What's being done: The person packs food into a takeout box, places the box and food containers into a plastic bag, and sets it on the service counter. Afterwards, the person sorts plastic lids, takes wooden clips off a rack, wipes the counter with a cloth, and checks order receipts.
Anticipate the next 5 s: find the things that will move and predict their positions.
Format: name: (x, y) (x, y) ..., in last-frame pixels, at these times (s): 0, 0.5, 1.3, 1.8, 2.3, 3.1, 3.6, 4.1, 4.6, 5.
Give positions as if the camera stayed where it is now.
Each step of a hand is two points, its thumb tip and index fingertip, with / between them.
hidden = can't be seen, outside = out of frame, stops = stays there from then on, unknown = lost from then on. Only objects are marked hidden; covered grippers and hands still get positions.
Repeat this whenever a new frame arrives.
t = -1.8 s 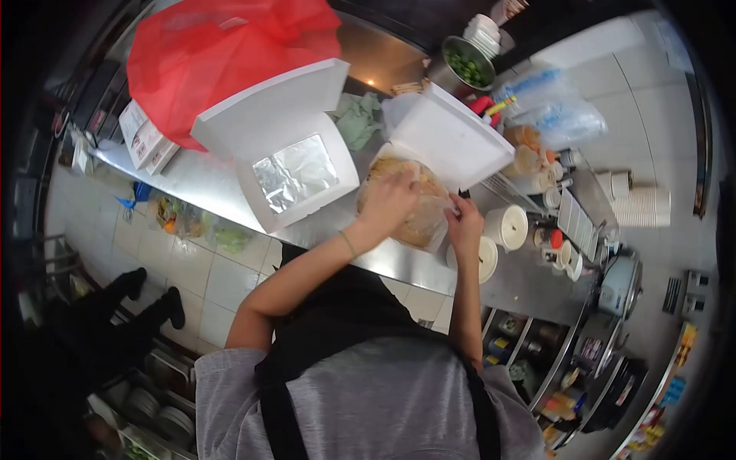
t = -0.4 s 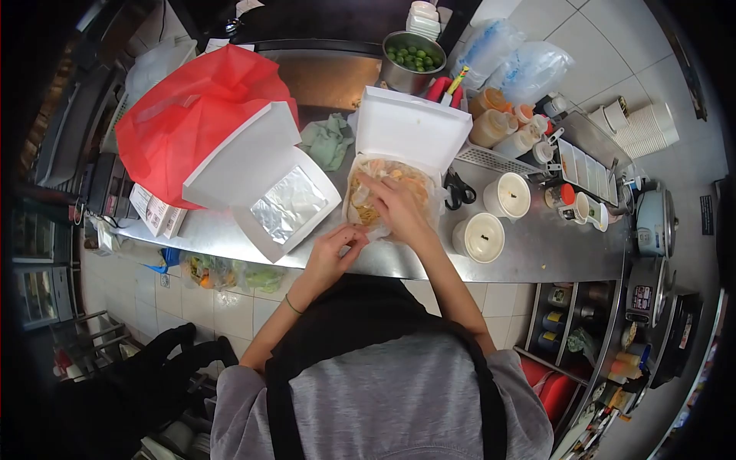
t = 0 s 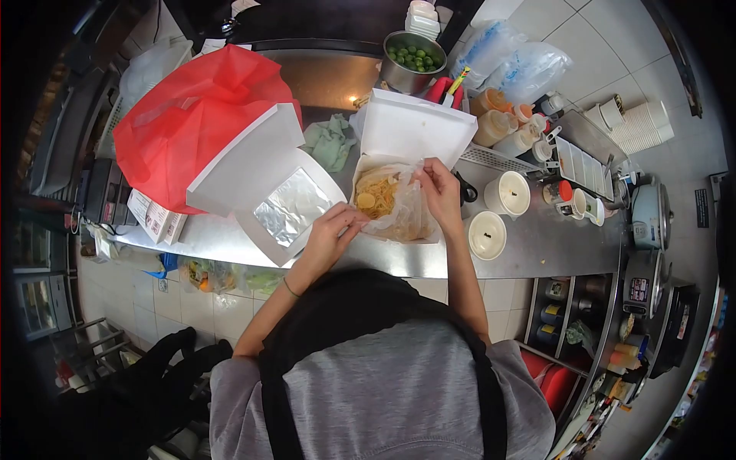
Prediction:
sauce-stained white takeout box: (408, 163) (408, 163) (408, 163) (408, 163) (408, 163) (408, 163) (408, 163) (406, 164) (390, 166) (490, 141)
noodles in clear plastic wrap: (393, 202) (401, 203) (399, 202) (408, 195) (399, 190) (286, 209) stops
left hand: (361, 224)/(363, 216) (386, 195)/(391, 190) (388, 179)/(388, 175) (415, 170)/(409, 161) (388, 172)/(378, 160) (256, 200)/(242, 199) (271, 198)/(260, 187) (281, 288)/(274, 283) (258, 280)/(253, 279) (219, 293)/(235, 266)
right hand: (419, 169)/(417, 166) (443, 221)/(448, 203) (446, 193)/(445, 181) (456, 186)/(450, 175) (457, 168)/(445, 154) (299, 168)/(288, 166) (302, 179)/(292, 177) (398, 220)/(401, 209) (451, 196)/(453, 196) (556, 175)/(547, 163)

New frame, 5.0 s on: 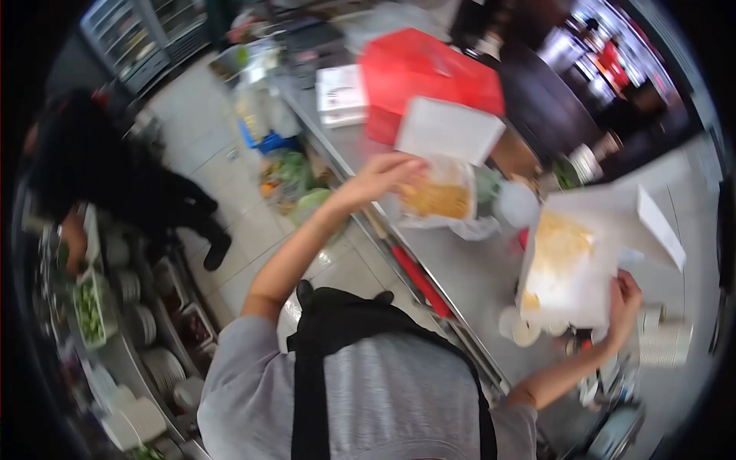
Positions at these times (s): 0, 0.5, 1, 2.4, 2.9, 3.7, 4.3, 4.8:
sauce-stained white takeout box: (581, 253) (264, 145) (213, 126) (225, 49) (232, 65) (232, 65) hidden hidden
foil-lined white takeout box: (443, 161) (443, 161) (443, 161) (443, 161) (443, 161) (443, 164) (459, 177) (456, 176)
left hand: (416, 159)/(426, 164) (197, 128)/(225, 134) (181, 121)/(195, 121) (230, 45)/(217, 53) (232, 83)/(231, 47) (407, 147)/(411, 146) (447, 140)/(440, 157) (458, 139)/(461, 134)
right hand: (614, 279)/(612, 271) (291, 87)/(294, 85) (210, 76)/(213, 75) outside (229, 61)/(234, 42) (431, 273)/(433, 261) (473, 225)/(463, 213) (488, 180)/(494, 172)

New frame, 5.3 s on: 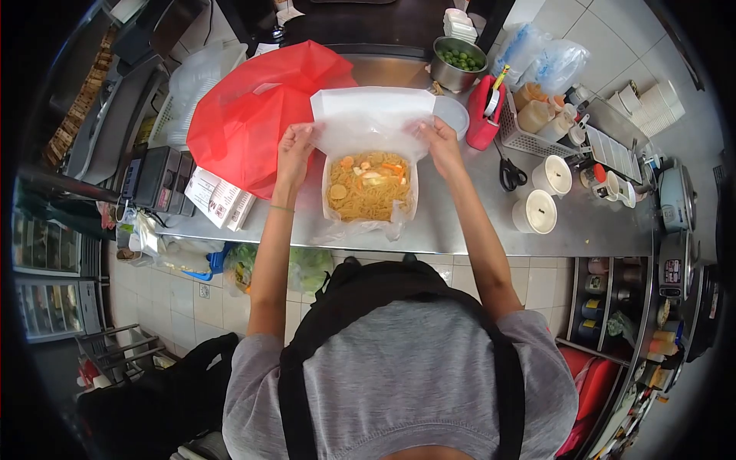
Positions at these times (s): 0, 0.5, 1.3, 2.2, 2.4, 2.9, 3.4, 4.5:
left hand: (308, 126)/(310, 124) (315, 193)/(323, 190) (360, 195)/(388, 196) (320, 160)/(323, 158) (321, 155)/(322, 144) (325, 164)/(320, 167) (380, 162)/(378, 148) (414, 174)/(418, 170)
right hand: (422, 123)/(417, 119) (376, 163)/(372, 155) (408, 215)/(406, 204) (428, 176)/(423, 170) (420, 164)/(416, 155) (413, 162)/(417, 159) (411, 160)/(420, 156) (421, 190)/(421, 187)

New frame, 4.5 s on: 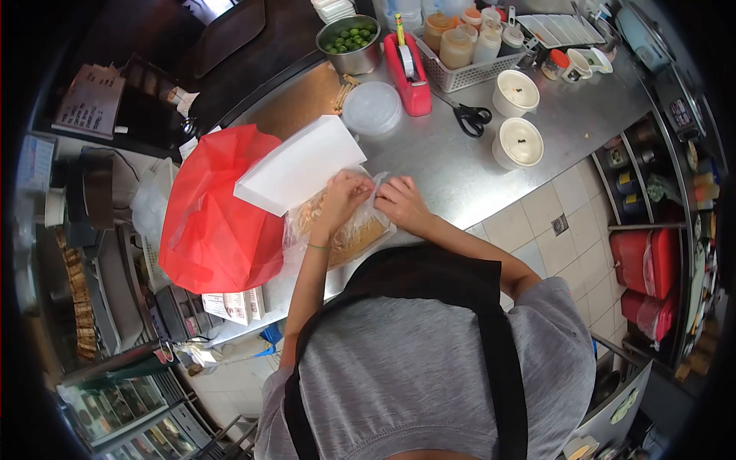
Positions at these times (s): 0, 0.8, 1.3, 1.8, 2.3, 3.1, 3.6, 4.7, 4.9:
noodles in clear plastic wrap: (340, 223) (336, 223) (336, 219) (335, 220) (328, 235) (323, 237) stops
left hand: (369, 191)/(371, 184) (368, 196)/(369, 183) (373, 199)/(371, 199) (370, 205)/(368, 201) (288, 254)/(280, 244) (292, 248)/(289, 246) (294, 252)/(290, 250) stops
right hand: (382, 204)/(381, 202) (381, 209)/(373, 196) (383, 206)/(382, 201) (370, 167)/(361, 158) (299, 225)/(280, 220) (301, 230)/(295, 226) (291, 228)/(285, 226) (303, 230)/(291, 234) (289, 221)/(281, 225)

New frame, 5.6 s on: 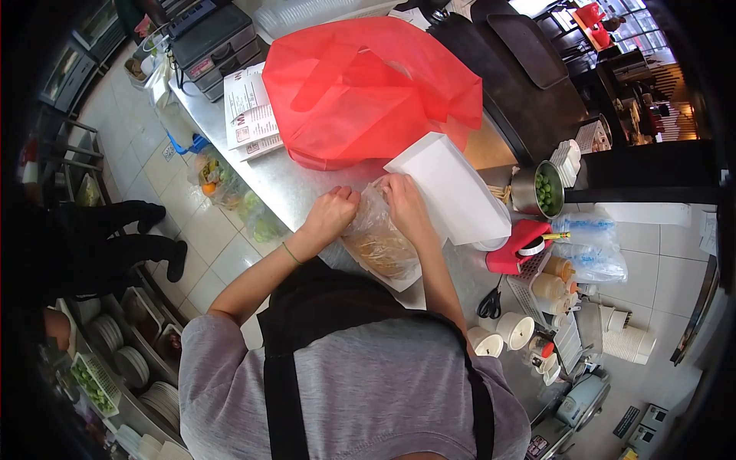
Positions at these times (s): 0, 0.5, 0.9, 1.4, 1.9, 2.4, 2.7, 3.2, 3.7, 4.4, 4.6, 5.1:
left hand: (347, 210)/(348, 203) (359, 206)/(360, 197) (361, 208)/(365, 200) (362, 212)/(365, 202) (367, 215)/(368, 208) (357, 214)/(366, 201) (358, 216)/(366, 203) (355, 216)/(359, 205) (357, 224)/(350, 216) (358, 217)/(360, 209) (360, 217)/(364, 209) (462, 280)/(469, 275)
right hand: (385, 187)/(389, 184) (379, 191)/(381, 188) (382, 204)/(379, 188) (376, 202)/(378, 197) (395, 219)/(395, 201) (387, 193)/(390, 190) (382, 199)/(381, 191) (382, 208)/(381, 202) (382, 207)/(385, 205) (379, 195)/(381, 189) (380, 208)/(386, 194) (534, 334)/(535, 324)

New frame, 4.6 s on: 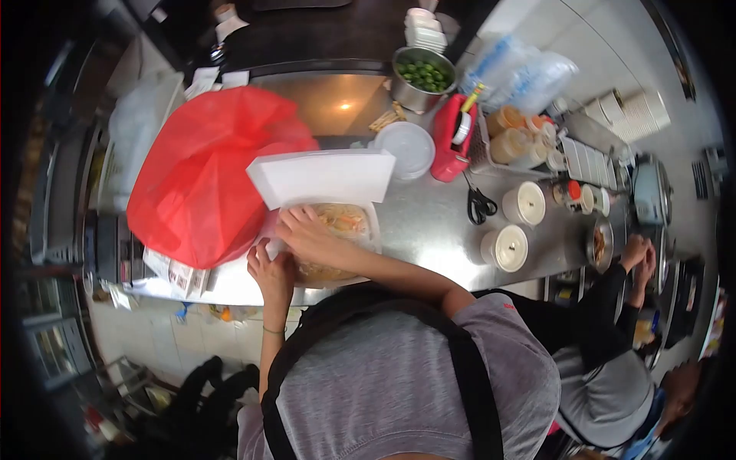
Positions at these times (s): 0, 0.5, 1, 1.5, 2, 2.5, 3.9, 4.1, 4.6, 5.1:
foil-lined white takeout box: (325, 213) (325, 213) (325, 213) (325, 213) (325, 213) (326, 219) (331, 234) stops
green cloth: hidden (440, 176) (340, 133) (348, 113) (347, 121) stops
left hand: (289, 259)/(286, 251) (362, 252)/(368, 242) (343, 114)/(344, 113) (340, 105)/(340, 100) (257, 124)/(241, 150) (263, 162)/(274, 179) (299, 288)/(286, 278) (299, 289)/(287, 278) (295, 298)/(289, 282) (332, 294)/(326, 283)
right hand: (290, 241)/(285, 228) (508, 219)/(499, 209) (350, 134)/(348, 130) (357, 102)/(355, 96) (409, 130)/(365, 144) (378, 170)/(361, 166) (376, 284)/(378, 274) (375, 285)/(380, 282) stops

